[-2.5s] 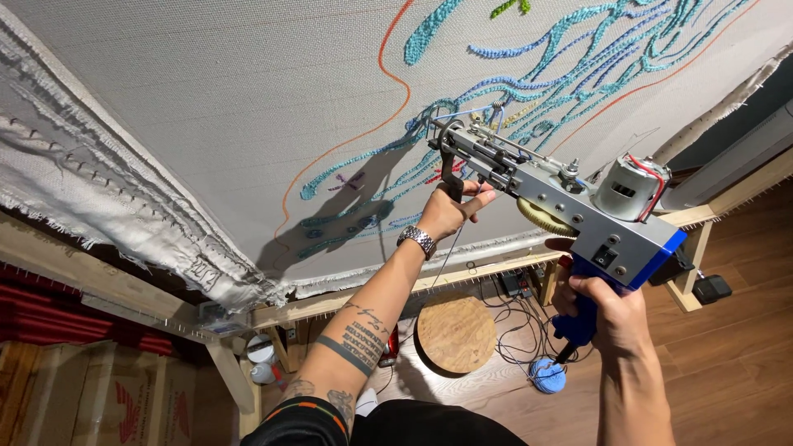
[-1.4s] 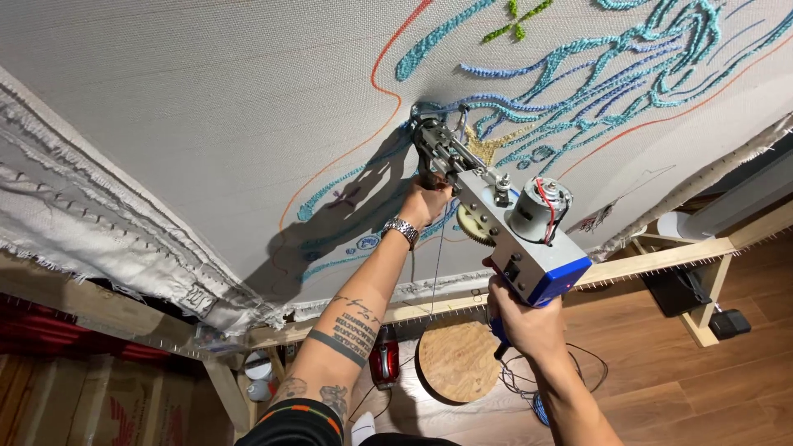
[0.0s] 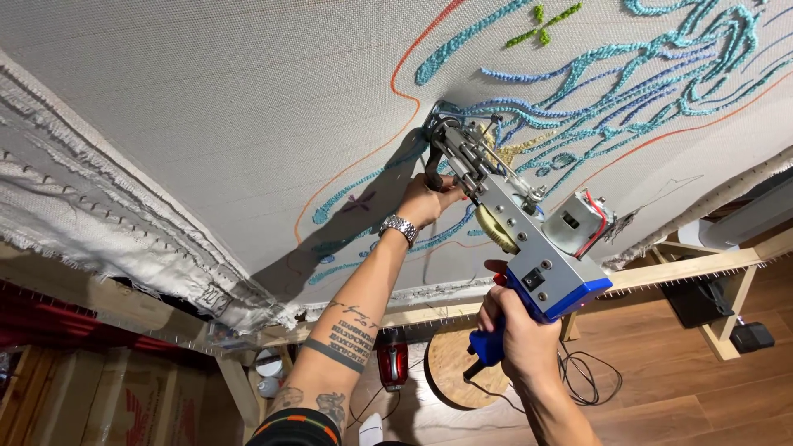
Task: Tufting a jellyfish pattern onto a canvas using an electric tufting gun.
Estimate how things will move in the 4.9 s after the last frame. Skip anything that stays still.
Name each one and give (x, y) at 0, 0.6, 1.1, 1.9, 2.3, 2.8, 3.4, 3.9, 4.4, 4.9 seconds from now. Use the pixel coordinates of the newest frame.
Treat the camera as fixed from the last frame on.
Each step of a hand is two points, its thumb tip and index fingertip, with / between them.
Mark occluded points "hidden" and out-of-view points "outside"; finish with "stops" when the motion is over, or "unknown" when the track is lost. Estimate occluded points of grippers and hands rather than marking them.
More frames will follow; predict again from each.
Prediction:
silver and blue electric tufting gun: (518, 233) (526, 229) (544, 234) (638, 295) (612, 294) (584, 284) (553, 257) (520, 231) (533, 233) (580, 262)
left hand: (466, 192)/(454, 188) (460, 189)/(456, 189) (473, 191)/(462, 183) (526, 242)/(528, 252) (516, 252)/(515, 263) (497, 251)/(503, 257) (489, 224)/(484, 211) (470, 192)/(469, 191) (478, 193)/(476, 191) (496, 228)/(496, 222)
right hand: (496, 287)/(487, 272) (495, 291)/(490, 276) (513, 301)/(502, 276) (619, 394)/(625, 386) (596, 381)/(579, 353) (573, 369)/(580, 375) (538, 328)/(537, 320) (519, 294)/(518, 303) (533, 295)/(534, 295) (573, 343)/(565, 322)

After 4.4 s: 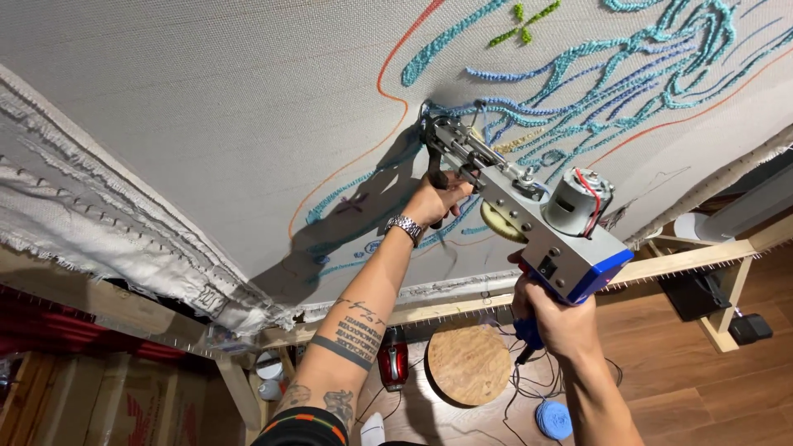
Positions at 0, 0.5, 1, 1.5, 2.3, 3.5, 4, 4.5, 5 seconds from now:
silver and blue electric tufting gun: (527, 223) (572, 247) (611, 267) (581, 264) (535, 237) (546, 239) (593, 268) (583, 269) (572, 267)
left hand: (472, 187)/(471, 185) (490, 219)/(491, 214) (511, 229)/(518, 228) (496, 240)/(501, 243) (476, 206)/(470, 201) (476, 213)/(473, 197) (510, 235)/(510, 232) (506, 245)/(505, 241) (501, 247)/(498, 239)
right hand: (528, 281)/(529, 281) (568, 324)/(559, 304) (608, 349)/(598, 323) (579, 349)/(564, 309) (523, 305)/(523, 296) (539, 311)/(536, 300) (590, 348)/(583, 320) (582, 353)/(576, 324) (575, 346)/(585, 347)

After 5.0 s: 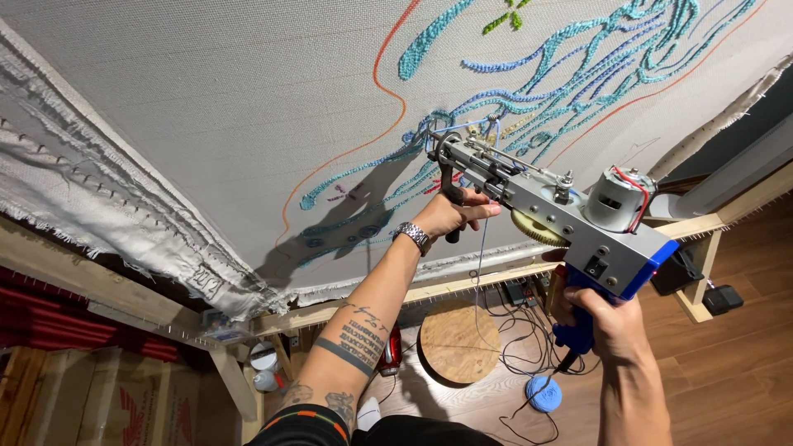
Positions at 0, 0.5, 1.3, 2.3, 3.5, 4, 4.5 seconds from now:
silver and blue electric tufting gun: (564, 223) (520, 204) (496, 191) (548, 204) (603, 243) (617, 255) (644, 274)
left hand: (498, 209)/(493, 206) (476, 186)/(473, 181) (445, 169)/(443, 176) (483, 185)/(479, 180) (424, 125)/(432, 129) (486, 235)/(490, 209) (555, 232)/(550, 245)
right hand: (569, 293)/(578, 293) (520, 263)/(519, 252) (498, 240)/(499, 242) (537, 263)/(537, 256) (602, 308)/(595, 292) (616, 317)/(604, 290) (665, 353)/(632, 303)

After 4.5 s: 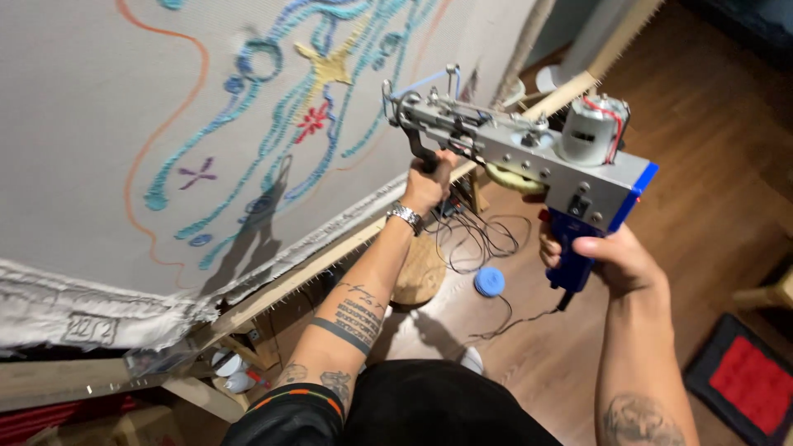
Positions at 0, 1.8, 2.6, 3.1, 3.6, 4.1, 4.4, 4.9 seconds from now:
silver and blue electric tufting gun: (545, 167) (455, 170) (458, 113) (468, 131) (464, 133) (457, 134) (446, 127) (396, 117)
left hand: (454, 154)/(455, 169) (395, 154)/(387, 165) (367, 138)/(374, 156) (367, 135)/(359, 131) (358, 125)/(356, 127) (348, 127)/(350, 127) (344, 123)/(344, 123) (325, 106)/(326, 111)
right hand: (583, 245)/(542, 203) (565, 75)/(567, 59) (491, 176)/(481, 148) (473, 185)/(485, 197) (473, 186)/(488, 151) (466, 189)/(473, 157) (455, 183)/(473, 151) (391, 178)/(401, 165)

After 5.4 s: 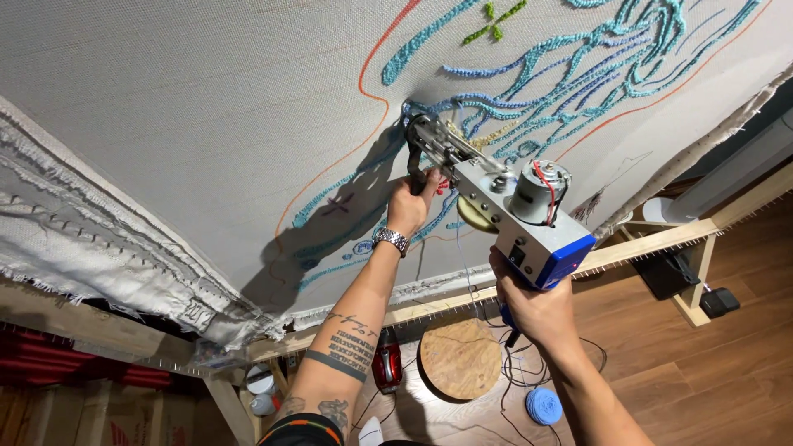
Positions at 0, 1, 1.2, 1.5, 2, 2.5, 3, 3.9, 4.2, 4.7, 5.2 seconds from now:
silver and blue electric tufting gun: (502, 213) (578, 251) (594, 258) (588, 257) (565, 246) (541, 230) (503, 210) (520, 216) (553, 224) (592, 252) (635, 265)
left hand: (441, 174)/(434, 185) (490, 220)/(497, 225) (497, 221)/(506, 226) (492, 229)/(499, 232) (481, 231)/(488, 233) (475, 209)/(469, 204) (448, 186)/(448, 186) (463, 183)/(460, 182) (482, 206)/(477, 192) (505, 225)/(500, 215) (528, 227)/(536, 227)
right hand: (502, 282)/(525, 260) (572, 311)/(581, 304) (581, 313)/(575, 287) (576, 314)/(576, 293) (557, 304)/(572, 303) (524, 281)/(532, 292) (498, 263)/(499, 267) (510, 269)/(511, 265) (540, 281)/(549, 290) (582, 312)/(588, 307) (623, 321)/(607, 300)

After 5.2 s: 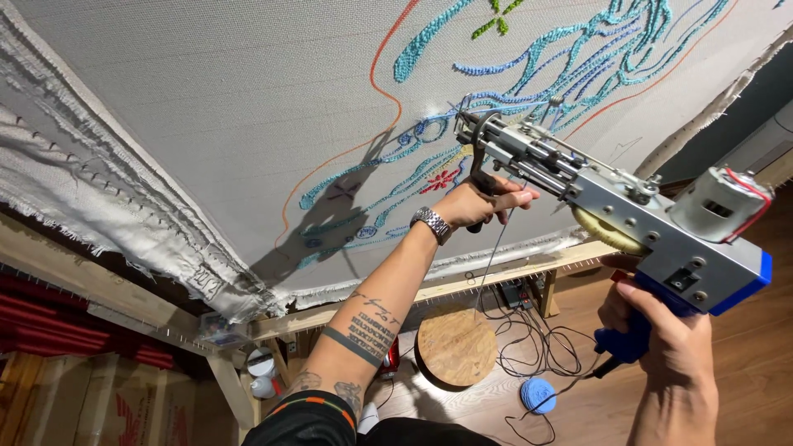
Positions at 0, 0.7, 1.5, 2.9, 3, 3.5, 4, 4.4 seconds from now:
silver and blue electric tufting gun: (632, 229) (654, 236) (652, 245) (645, 249) (645, 248) (608, 243) (592, 250) (595, 250)
left hand: (529, 196)/(537, 199) (442, 153)/(443, 117) (420, 120)/(426, 82) (424, 149)/(424, 153) (427, 158)/(426, 160) (504, 232)/(507, 209) (484, 215)/(485, 216) (484, 215)/(484, 211)
right hand: (620, 282)/(605, 264) (637, 290)/(640, 287) (636, 301)/(641, 294) (633, 304)/(640, 302) (631, 305)/(636, 301) (603, 301)/(605, 299) (585, 304)/(579, 295) (590, 302)/(577, 294)

